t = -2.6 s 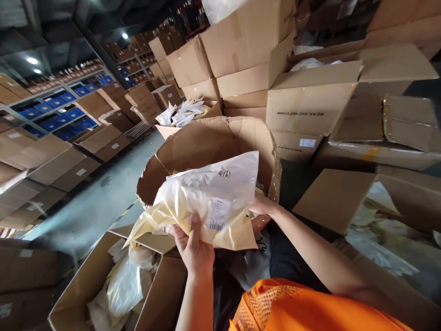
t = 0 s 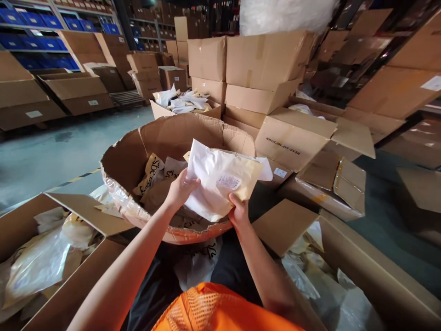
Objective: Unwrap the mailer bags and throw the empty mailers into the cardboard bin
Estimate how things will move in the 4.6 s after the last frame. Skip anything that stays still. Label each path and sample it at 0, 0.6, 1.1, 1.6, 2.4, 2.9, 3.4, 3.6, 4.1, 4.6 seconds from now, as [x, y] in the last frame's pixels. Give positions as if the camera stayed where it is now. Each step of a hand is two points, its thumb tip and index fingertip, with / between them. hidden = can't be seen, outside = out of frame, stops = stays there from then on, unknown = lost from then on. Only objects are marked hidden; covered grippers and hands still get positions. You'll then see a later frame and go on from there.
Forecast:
white and yellow mailer bag with label: [220, 180] [217, 181] [193, 226] [165, 277] [162, 278] hidden hidden hidden hidden hidden
large white and yellow mailer bag: hidden hidden hidden hidden hidden hidden [145, 185] [152, 171] [134, 178] [104, 179]
white and yellow mailer bag with black lettering: hidden hidden hidden hidden hidden hidden [176, 174] [185, 153] [201, 134] [217, 207]
right hand: [229, 192]/[234, 182] [230, 188]/[234, 181] [222, 189]/[232, 196] [223, 188]/[235, 194] [193, 187]/[191, 178] unknown

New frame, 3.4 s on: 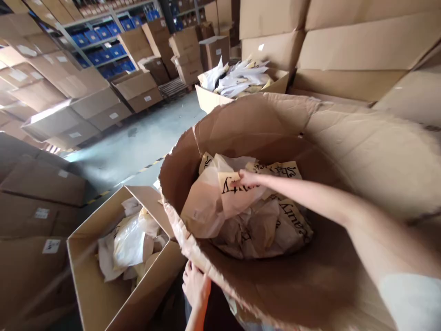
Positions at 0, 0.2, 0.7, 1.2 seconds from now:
large white and yellow mailer bag: [203, 202] [220, 205] [208, 244] [165, 249]
white and yellow mailer bag with black lettering: [240, 190] [274, 178] outside outside
left hand: [201, 264]/[195, 262] [170, 266]/[161, 254] [164, 311]/[163, 266] outside/[141, 290]
right hand: [231, 188]/[235, 187] [250, 182]/[262, 169] unknown

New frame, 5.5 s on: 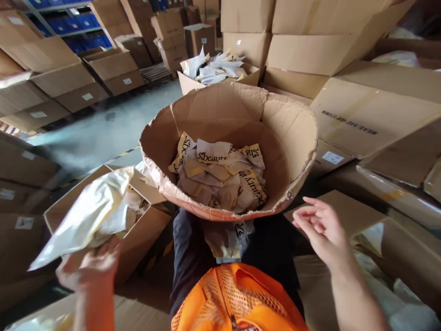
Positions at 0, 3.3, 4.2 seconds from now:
white and yellow mailer bag marked 9063: hidden [178, 219] [181, 210]
left hand: [92, 234]/[101, 229] [147, 298]/[167, 297] [127, 264]/[151, 267]

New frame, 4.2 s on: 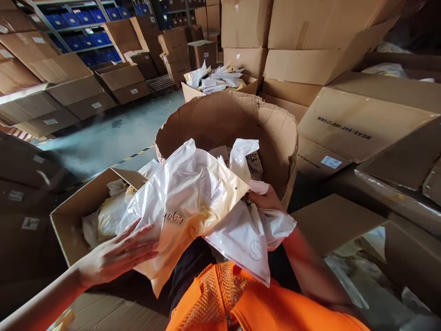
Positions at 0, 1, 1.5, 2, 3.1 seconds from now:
white and yellow mailer bag marked 9063: [183, 207] [104, 225] hidden hidden hidden
white mailer bag with circled mark: [241, 239] [218, 219] [217, 184] [166, 129] [173, 193]
translucent mailer bag with dark contents: hidden [229, 175] [229, 220] [231, 206] [228, 208]
crumpled white mailer bag: [272, 221] [273, 225] [264, 222] stops
left hand: [132, 252]/[155, 255] [126, 232]/[124, 211] [169, 168]/[181, 164] [124, 124]/[130, 135] [162, 164]/[163, 170]
right hand: [246, 194]/[238, 185] [247, 194]/[235, 187] [235, 192]/[231, 186] stops

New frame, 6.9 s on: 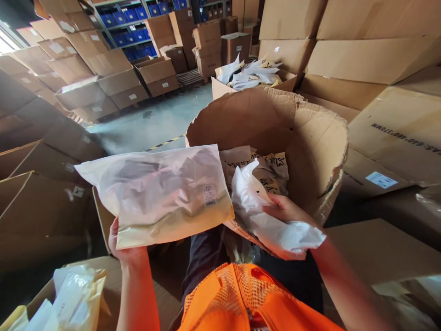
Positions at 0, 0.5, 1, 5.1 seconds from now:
translucent mailer bag with dark contents: [162, 195] [192, 190] [228, 272] [230, 283]
crumpled white mailer bag: [272, 219] [274, 220] [273, 213] [205, 196]
left hand: [121, 213]/[128, 213] [163, 213]/[161, 209] [202, 241]/[198, 240] [201, 225]/[219, 208]
right hand: [261, 209]/[258, 206] [259, 208]/[254, 200] [265, 204]/[262, 199] [207, 282]/[198, 244]

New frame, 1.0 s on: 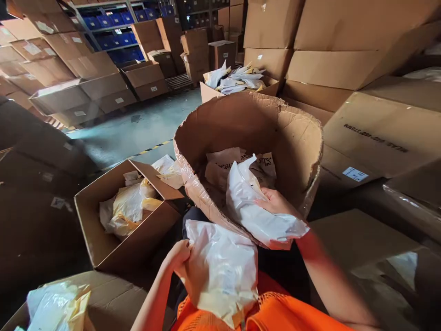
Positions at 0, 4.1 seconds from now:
crumpled white mailer bag: [260, 210] [195, 196]
left hand: [195, 244]/[190, 243] [191, 225]/[209, 208]
right hand: [253, 201]/[251, 197] [197, 278]/[185, 240]

